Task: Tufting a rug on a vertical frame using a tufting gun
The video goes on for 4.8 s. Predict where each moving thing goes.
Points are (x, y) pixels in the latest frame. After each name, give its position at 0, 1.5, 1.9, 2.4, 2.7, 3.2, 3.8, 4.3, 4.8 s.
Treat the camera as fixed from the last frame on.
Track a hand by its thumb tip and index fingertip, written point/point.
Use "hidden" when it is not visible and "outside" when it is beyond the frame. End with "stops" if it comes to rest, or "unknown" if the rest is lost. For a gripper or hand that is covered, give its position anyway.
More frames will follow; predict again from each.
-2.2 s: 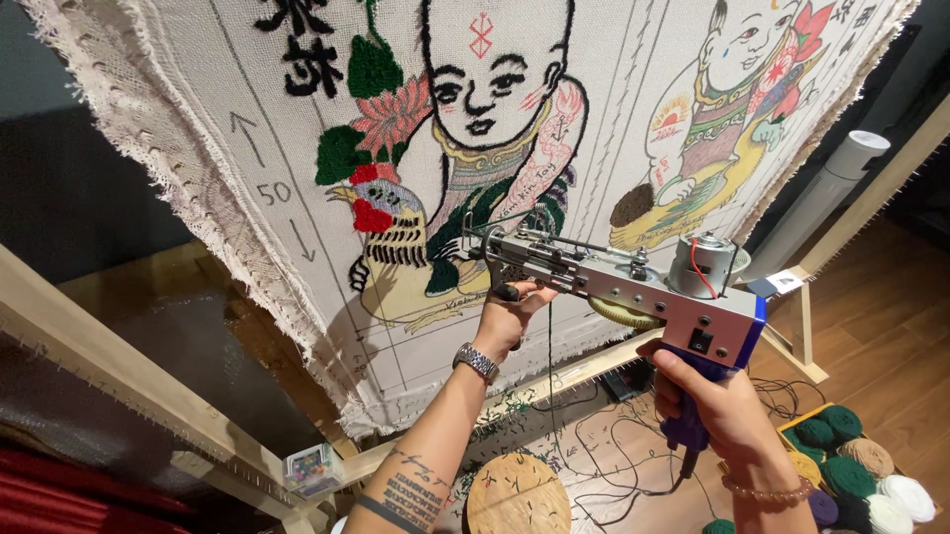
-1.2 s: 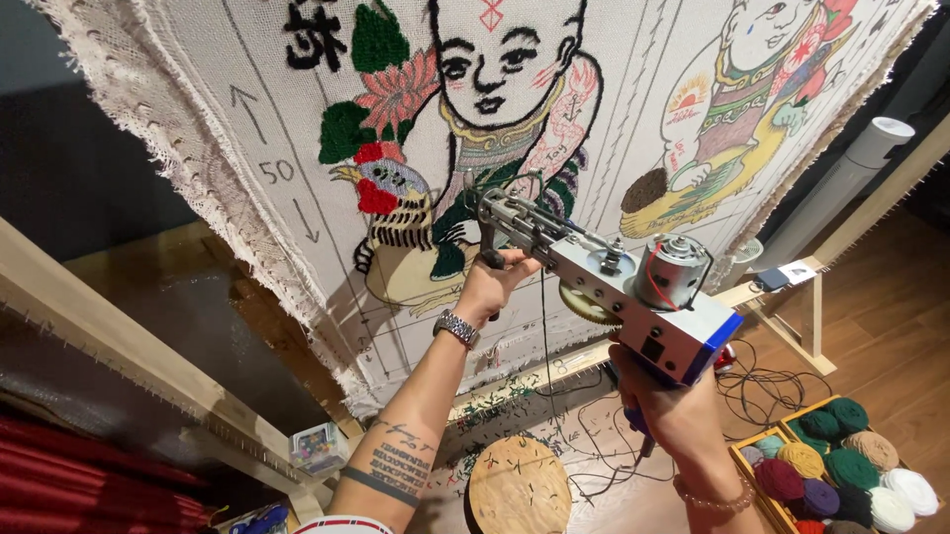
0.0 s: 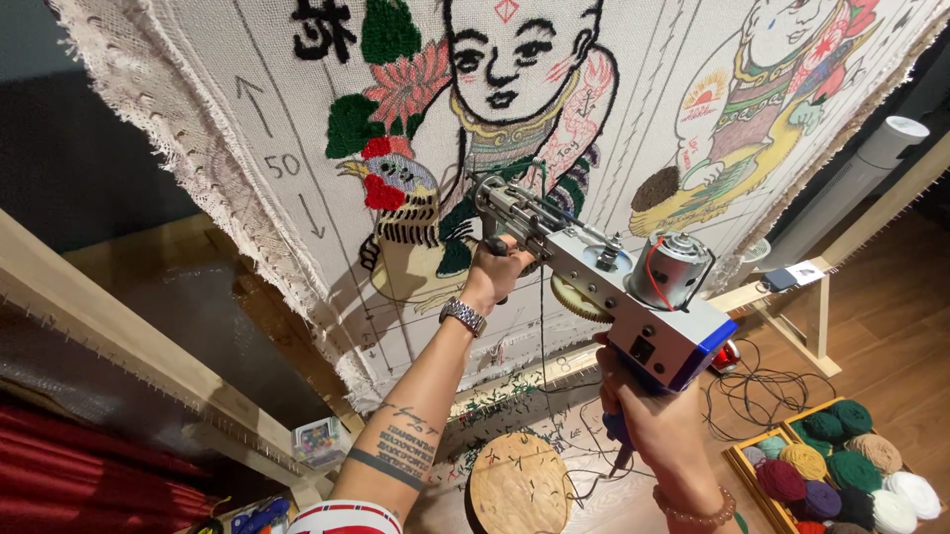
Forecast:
silver and blue tufting gun: (612, 289) (608, 312) (601, 311) (596, 299) (597, 299) (593, 299) (584, 281) (562, 252) (552, 245)
left hand: (534, 253)/(516, 266) (501, 263)/(506, 254) (514, 263)/(508, 277) (480, 254)/(495, 248) (488, 269)/(496, 264) (506, 260)/(506, 249) (503, 251)/(500, 238) (490, 220)/(480, 227) (484, 225)/(449, 209)
right hand: (603, 365)/(605, 344) (590, 380)/(573, 364) (588, 382)/(583, 380) (578, 376)/(569, 356) (578, 379)/(571, 359) (581, 378)/(578, 350) (574, 358)/(576, 329) (538, 315)/(530, 303) (528, 298)/(521, 291)

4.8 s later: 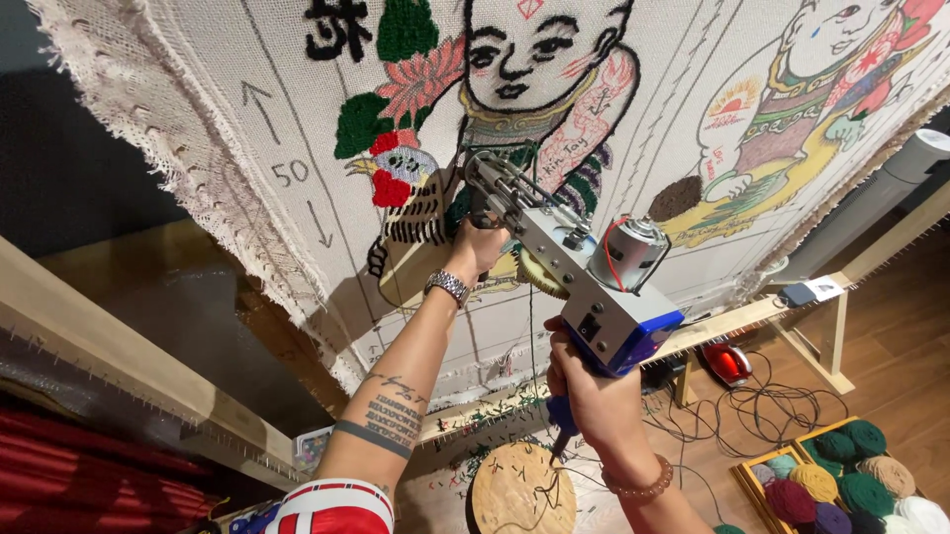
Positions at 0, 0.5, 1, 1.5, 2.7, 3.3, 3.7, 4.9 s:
silver and blue tufting gun: (577, 271) (579, 265) (605, 279) (679, 320) (662, 324) (656, 310) (618, 277) (633, 273)
left hand: (502, 243)/(465, 223) (503, 234)/(478, 223) (524, 242)/(525, 253) (591, 276)/(581, 286) (587, 293)/(582, 304) (578, 280)/(551, 279) (553, 255)/(536, 268) (557, 244)/(557, 264)
right hand: (556, 339)/(547, 328) (560, 334)/(552, 324) (585, 354)/(577, 341) (670, 412)/(675, 413) (665, 410)/(659, 401) (653, 395)/(631, 367) (616, 357)/(603, 334) (634, 354)/(620, 326)

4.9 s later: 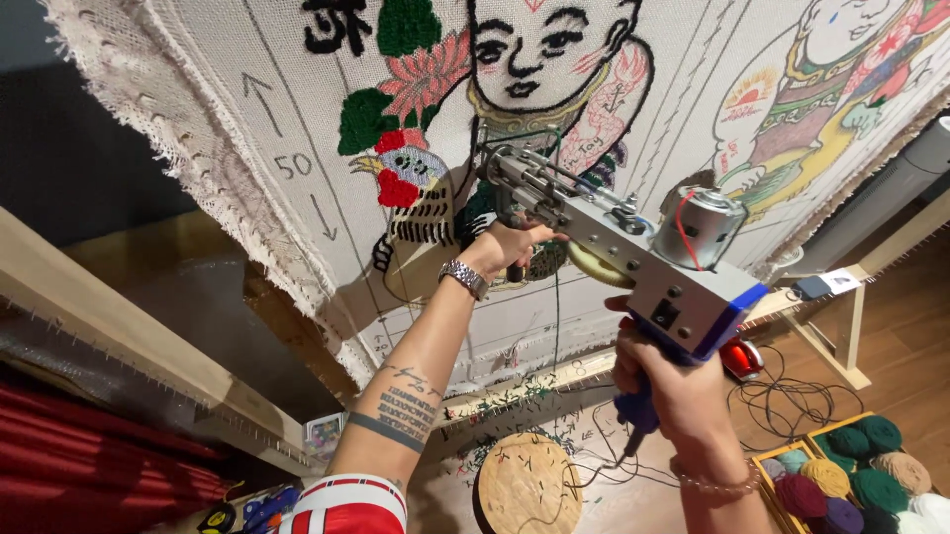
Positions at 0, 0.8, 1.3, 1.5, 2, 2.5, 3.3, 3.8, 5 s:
silver and blue tufting gun: (626, 258) (689, 305) (670, 293) (664, 287) (611, 247) (596, 241) (669, 283) (714, 311) (720, 312)
left hand: (554, 230)/(554, 251) (596, 267)/(598, 274) (589, 270)/(586, 278) (586, 266)/(580, 275) (547, 237)/(540, 235) (541, 223)/(526, 231) (584, 254)/(547, 268) (612, 273)/(598, 275) (512, 208)/(508, 205)
right hand: (623, 337)/(611, 309) (685, 397)/(664, 360) (669, 384)/(648, 350) (660, 378)/(641, 348) (605, 337)/(597, 316) (591, 327)/(581, 313) (670, 368)/(648, 338) (716, 397)/(694, 365) (720, 393)/(696, 349)

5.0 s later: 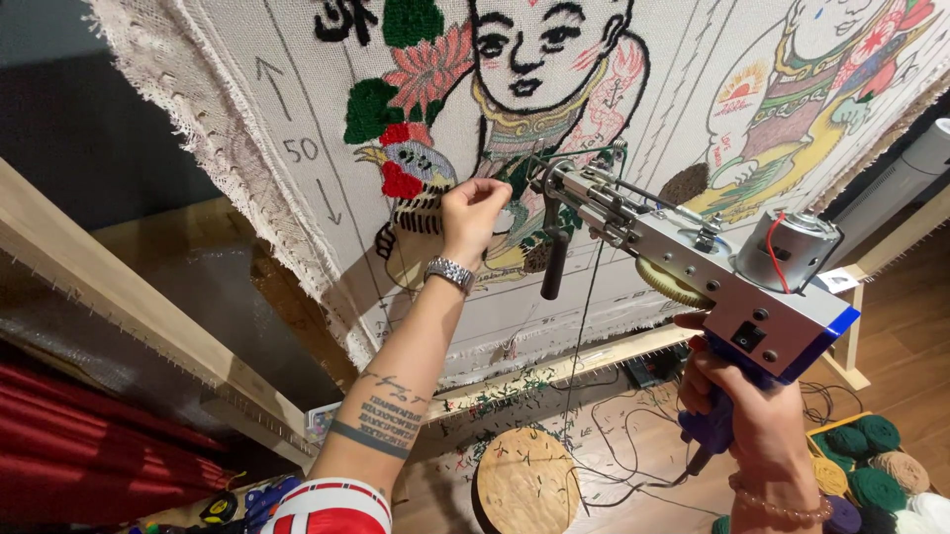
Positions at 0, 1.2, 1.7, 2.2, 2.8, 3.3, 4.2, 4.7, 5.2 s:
silver and blue tufting gun: (702, 282) (663, 270) (652, 261) (610, 240) (595, 242) (588, 241) (611, 239) (692, 277) (662, 272)
left hand: (510, 191)/(507, 189) (579, 253)/(565, 259) (573, 242)/(566, 243) (547, 218)/(539, 229) (540, 220)/(525, 228) (530, 215)/(519, 227) (538, 216)/(535, 220) (593, 236)/(575, 251) (584, 248)/(577, 252)
right hand: (701, 356)/(681, 319) (667, 345)/(649, 314) (655, 331)/(634, 305) (599, 312)/(596, 304) (581, 316)/(579, 301) (576, 311)/(569, 303) (604, 301)/(598, 279) (690, 349)/(668, 317) (669, 346)/(653, 330)

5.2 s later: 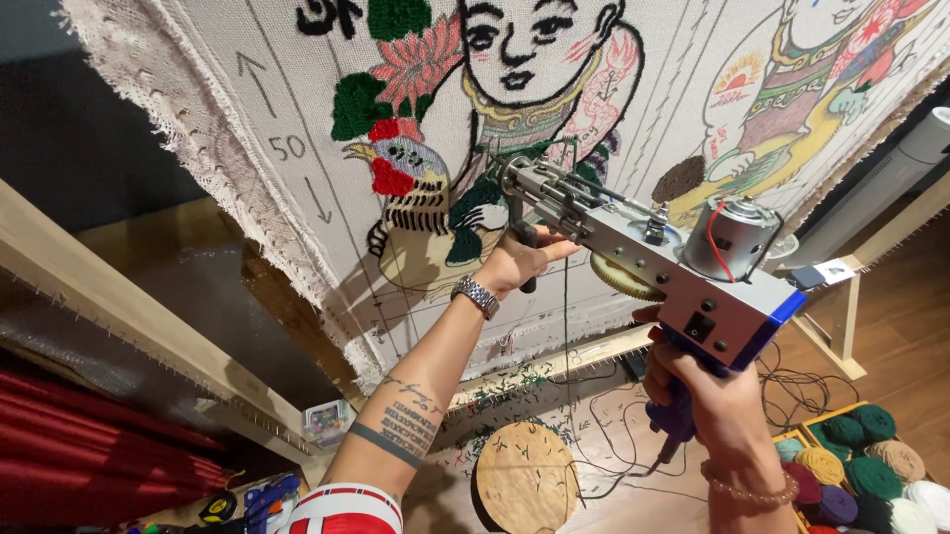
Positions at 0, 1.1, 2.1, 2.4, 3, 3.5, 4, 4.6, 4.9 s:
silver and blue tufting gun: (656, 268) (600, 229) (604, 223) (650, 250) (696, 267) (671, 266) (655, 254) (615, 232) (593, 227)
left hand: (577, 244)/(570, 248) (544, 220)/(532, 222) (541, 210)/(527, 217) (573, 226)/(537, 236) (602, 231)/(597, 241) (591, 246)/(588, 254) (580, 241)/(570, 248) (546, 223)/(542, 220) (535, 214)/(529, 220)
right hand: (663, 345)/(646, 328) (593, 303)/(588, 296) (600, 296)/(592, 285) (650, 324)/(631, 301) (696, 351)/(674, 318) (678, 346)/(653, 319) (658, 330)/(635, 308) (609, 308)/(596, 287) (589, 296)/(580, 282)

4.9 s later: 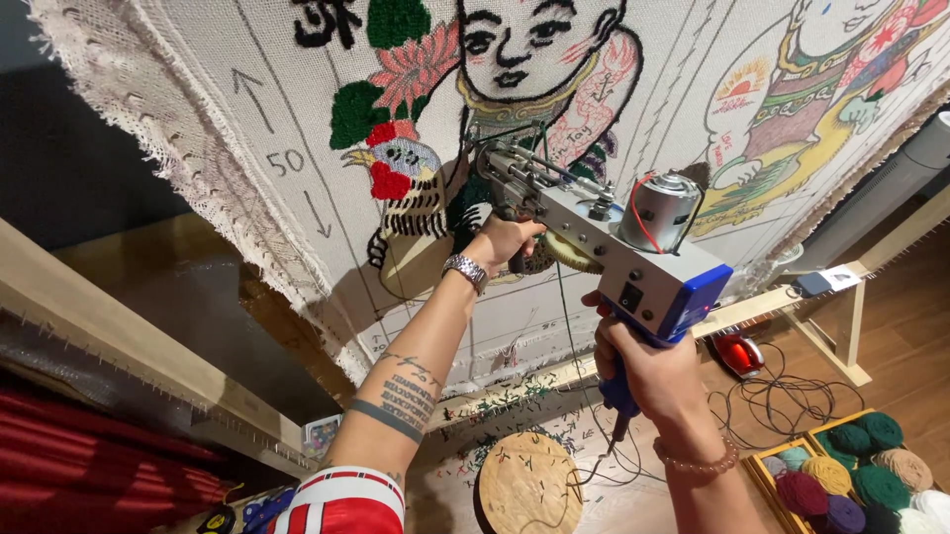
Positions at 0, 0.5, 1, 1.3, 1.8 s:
silver and blue tufting gun: (604, 246) (605, 241) (612, 234) (626, 239) (700, 281)
left hand: (542, 229)/(536, 235) (545, 219)/(522, 243) (542, 217)/(530, 233) (554, 223)/(543, 228) (596, 243)/(565, 241)
right hand: (604, 325)/(594, 310) (602, 324)/(590, 309) (604, 312)/(593, 300) (618, 318)/(606, 304) (715, 369)/(694, 339)

